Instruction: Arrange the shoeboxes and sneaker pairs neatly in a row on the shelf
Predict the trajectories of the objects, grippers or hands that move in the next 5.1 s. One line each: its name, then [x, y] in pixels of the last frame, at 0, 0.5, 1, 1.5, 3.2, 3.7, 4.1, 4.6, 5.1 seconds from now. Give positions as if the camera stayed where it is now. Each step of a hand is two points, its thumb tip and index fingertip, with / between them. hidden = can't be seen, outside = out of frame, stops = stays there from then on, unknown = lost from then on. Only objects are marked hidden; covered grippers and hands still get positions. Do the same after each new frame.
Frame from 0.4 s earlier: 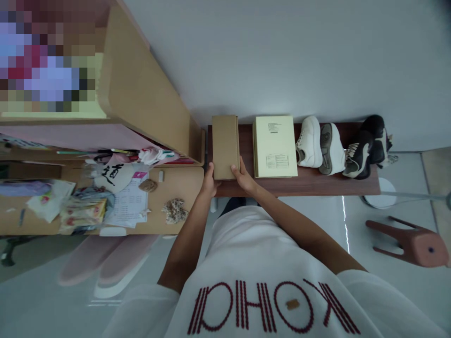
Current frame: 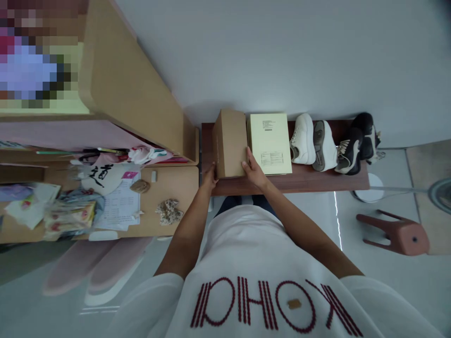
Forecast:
brown cardboard shoebox: [230, 145] [218, 143] stops
pale yellow shoebox: [270, 144] [270, 144] [270, 144] [270, 144] [270, 137] [272, 138] [278, 137] [273, 139] [269, 143]
left hand: [213, 162]/[216, 164] [201, 161]/[196, 157] [205, 159]/[198, 155] [215, 157]/[205, 148] [272, 161]/[259, 151] unknown
right hand: [241, 160]/[246, 146] [233, 158]/[240, 150] [233, 157]/[236, 152] [245, 155]/[259, 144] unknown

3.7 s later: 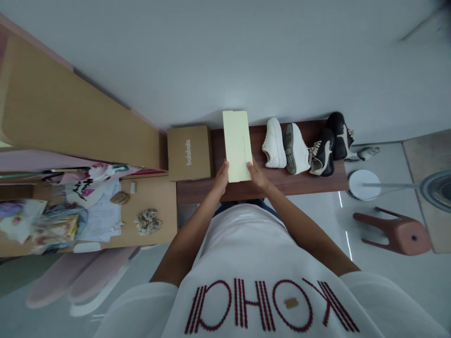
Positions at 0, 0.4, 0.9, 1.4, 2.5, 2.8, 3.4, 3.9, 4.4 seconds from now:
right hand: [247, 160]/[247, 153] [262, 159]/[265, 151] [257, 161]/[256, 153] [255, 163]/[252, 160] [261, 160]/[260, 157] unknown

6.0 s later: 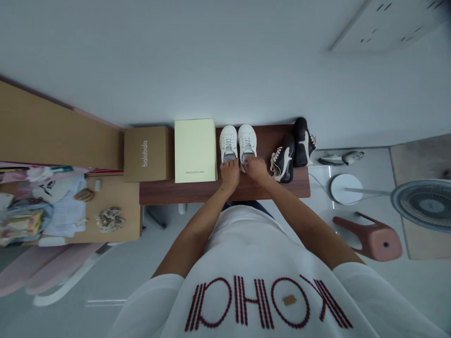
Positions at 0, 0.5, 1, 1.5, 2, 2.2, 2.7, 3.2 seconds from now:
black sneaker with cream stripe: [283, 159] [282, 159] [280, 157] [273, 150] [270, 146] stops
black sneaker with cream stripe: [303, 142] [302, 140] [301, 141] [295, 145] [290, 144] stops
left hand: [239, 168]/[238, 162] [274, 181]/[272, 172] [282, 182]/[277, 180] [281, 176]/[279, 173] [276, 167]/[276, 167] [276, 165]/[277, 167] [277, 165]/[277, 166] [281, 165]/[280, 165]
right hand: [245, 165]/[246, 164] [298, 160]/[301, 156] [292, 164]/[298, 162] [291, 171]/[294, 168] [289, 167]/[286, 166] [288, 166]/[285, 166] [287, 165]/[284, 166] [289, 163]/[288, 162]

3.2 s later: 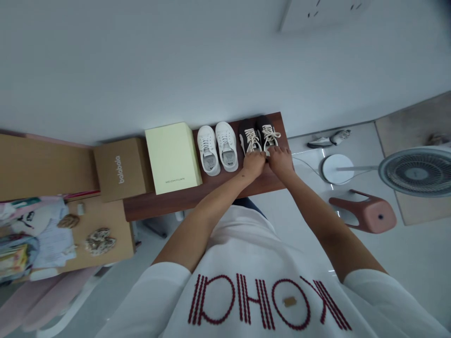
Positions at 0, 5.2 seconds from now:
black sneaker with cream stripe: [250, 140] [242, 151]
black sneaker with cream stripe: [268, 137] [251, 146]
left hand: [261, 160]/[261, 159] [107, 185]/[125, 183]
right hand: [270, 156]/[269, 155] [145, 185]/[152, 175]

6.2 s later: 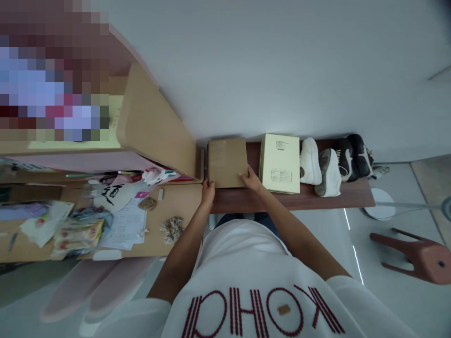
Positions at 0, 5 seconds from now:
left hand: [213, 182]/[212, 178] [218, 163]/[229, 167]

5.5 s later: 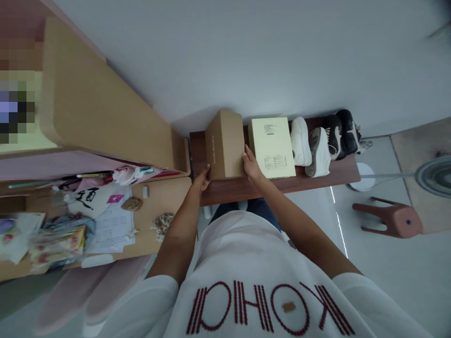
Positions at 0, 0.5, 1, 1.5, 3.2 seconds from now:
brown cardboard shoebox: [225, 146] [213, 149] [214, 152] [214, 150] [217, 147]
left hand: [210, 164]/[212, 165] [199, 168]/[195, 163] [202, 171]/[196, 165] [200, 166]/[191, 161] [255, 153]/[254, 154]
right hand: [243, 152]/[244, 145] [236, 152]/[232, 154] [229, 155]/[228, 158] [230, 151]/[234, 150] [282, 149]/[278, 150]

